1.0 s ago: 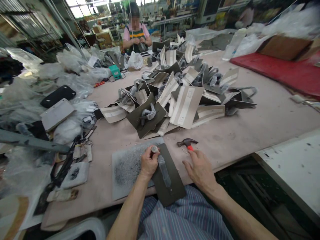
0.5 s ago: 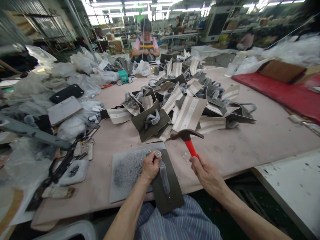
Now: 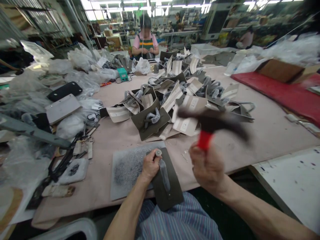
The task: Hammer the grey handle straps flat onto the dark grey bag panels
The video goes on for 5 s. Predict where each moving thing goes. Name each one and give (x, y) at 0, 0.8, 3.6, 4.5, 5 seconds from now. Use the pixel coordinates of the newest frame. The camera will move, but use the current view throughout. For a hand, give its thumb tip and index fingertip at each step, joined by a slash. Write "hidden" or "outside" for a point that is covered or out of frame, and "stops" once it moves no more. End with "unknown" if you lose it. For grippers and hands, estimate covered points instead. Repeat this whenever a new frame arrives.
red and black claw hammer: (205, 139) (197, 167) stops
small metal punch tool: (158, 153) (158, 154) hidden (137, 161) (145, 147)
dark grey bag panel with handle: (151, 120) (151, 120) (151, 120) (176, 99) (165, 172)
left hand: (159, 157)/(161, 154) (160, 156)/(161, 152) (141, 162)/(140, 160) (142, 162)/(140, 160) (150, 148)/(147, 144)
right hand: (185, 154)/(186, 160) (163, 178)/(159, 176) (129, 155)/(128, 145) (165, 122)/(169, 128) (160, 164)/(162, 173)

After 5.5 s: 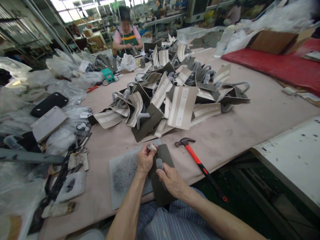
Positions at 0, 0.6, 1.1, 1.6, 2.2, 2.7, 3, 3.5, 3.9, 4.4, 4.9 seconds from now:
red and black claw hammer: (197, 161) (196, 159) (191, 146) (195, 138) (185, 145) (197, 160) (197, 160) (188, 148) (194, 154) (185, 142) (206, 122)
small metal punch tool: (151, 147) (153, 147) (155, 149) (156, 150) (156, 150) (132, 139) (144, 145) (151, 146) (152, 145) (158, 147) (157, 146)
dark grey bag panel with handle: (162, 175) (164, 175) (164, 176) (164, 177) (164, 176) (160, 172) (163, 172) (168, 171) stops
left hand: (155, 149)/(153, 145) (157, 150)/(157, 146) (157, 153)/(159, 150) (157, 153)/(160, 150) (158, 153)/(159, 151) (140, 140)/(136, 137) (150, 146)/(147, 142) (155, 146)/(153, 144) (156, 146)/(154, 144) (159, 149)/(160, 145) (158, 149)/(160, 146)
right hand: (158, 169)/(160, 175) (193, 162)/(194, 158) (188, 154)/(190, 160) (181, 152)/(184, 157) (183, 160)/(177, 151) (161, 164)/(164, 163) (161, 160)/(164, 160) (181, 156)/(182, 150) (194, 159)/(195, 156) (184, 149)/(186, 155) (187, 138)/(185, 141)

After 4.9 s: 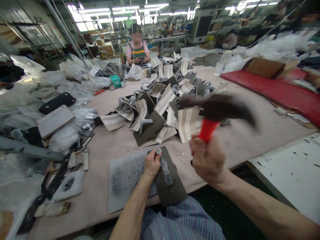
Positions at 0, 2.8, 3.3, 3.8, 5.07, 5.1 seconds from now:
red and black claw hammer: (207, 130) hidden hidden (190, 162) (194, 164) (194, 164)
small metal punch tool: (158, 151) hidden hidden (132, 161) (147, 153) (147, 153)
dark grey bag panel with handle: (150, 129) hidden hidden (156, 175) (161, 180) (161, 180)

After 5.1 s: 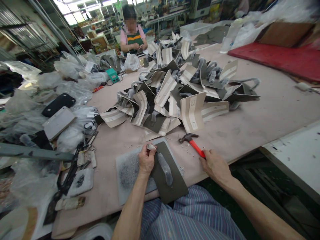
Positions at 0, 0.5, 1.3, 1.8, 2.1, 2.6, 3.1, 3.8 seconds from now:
red and black claw hammer: (201, 154) (186, 141) (187, 147) (202, 157) stops
small metal punch tool: (151, 147) (155, 148) (155, 149) (154, 150) (146, 147) (152, 146) (153, 145) (157, 144)
dark grey bag panel with handle: (167, 173) (167, 173) (167, 173) (167, 176) (165, 176) (172, 169) stops
left hand: (154, 148)/(153, 146) (157, 151)/(158, 147) (157, 152)/(158, 149) (158, 152)/(157, 149) (152, 145)/(149, 144) (158, 147)/(155, 144) (158, 145)/(156, 142) (162, 145)/(160, 142)
right hand: (201, 157)/(203, 156) (186, 150)/(189, 157) (189, 153)/(193, 156) (169, 174)/(161, 172) (166, 170)/(166, 167) (167, 157)/(172, 152) (165, 161)/(166, 156) (167, 163)/(166, 156)

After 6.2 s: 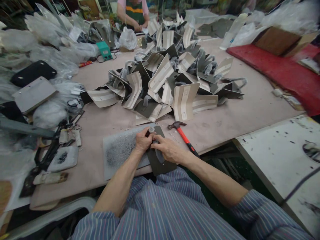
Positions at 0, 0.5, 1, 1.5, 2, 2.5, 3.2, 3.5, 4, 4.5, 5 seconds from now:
red and black claw hammer: (186, 141) (186, 141) (186, 141) (186, 141) (186, 141) (186, 141) (186, 141) (186, 141) (188, 145) (185, 91) (180, 129)
small metal punch tool: (151, 131) (115, 133) (117, 136) (119, 139) (118, 139) (133, 126) (145, 126) (145, 126) (148, 129) stops
dark grey bag panel with handle: (160, 152) (152, 130) hidden hidden hidden hidden hidden hidden hidden hidden hidden
dark grey bag panel with handle: (185, 101) (185, 101) (185, 101) (182, 100) (147, 139) (155, 149) (156, 151) stops
left hand: (154, 133)/(154, 131) (123, 131)/(122, 134) unknown
right hand: (162, 149)/(151, 147) (164, 125)/(162, 126) (110, 129)/(104, 124) (185, 98)/(188, 94) (159, 138)/(157, 137) (163, 153)/(158, 152) (164, 152)/(159, 152) (173, 146)/(166, 143) (182, 141)/(183, 142) (180, 110)/(180, 114) (181, 133)/(182, 137)

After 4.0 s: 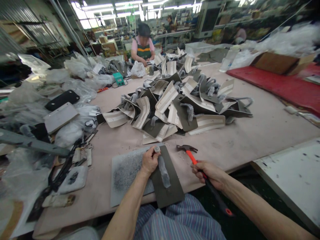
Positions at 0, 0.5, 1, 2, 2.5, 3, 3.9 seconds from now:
red and black claw hammer: (199, 169) (191, 121) (189, 151) (200, 164) (200, 164) (196, 162) (185, 151)
small metal punch tool: (157, 150) (156, 149) (157, 151) (150, 146) (156, 148) (158, 148) (161, 152)
left hand: (159, 153)/(160, 150) (158, 153)/(160, 151) (159, 154)/(160, 150) (155, 147)/(152, 144) (161, 150)/(159, 147) (161, 151)/(161, 149) (163, 154)/(165, 153)
right hand: (192, 165)/(194, 166) (188, 137)/(189, 141) (191, 156)/(192, 160) (167, 163)/(167, 158) (170, 164)/(173, 154) (196, 165)/(197, 165) (189, 153)/(190, 157)

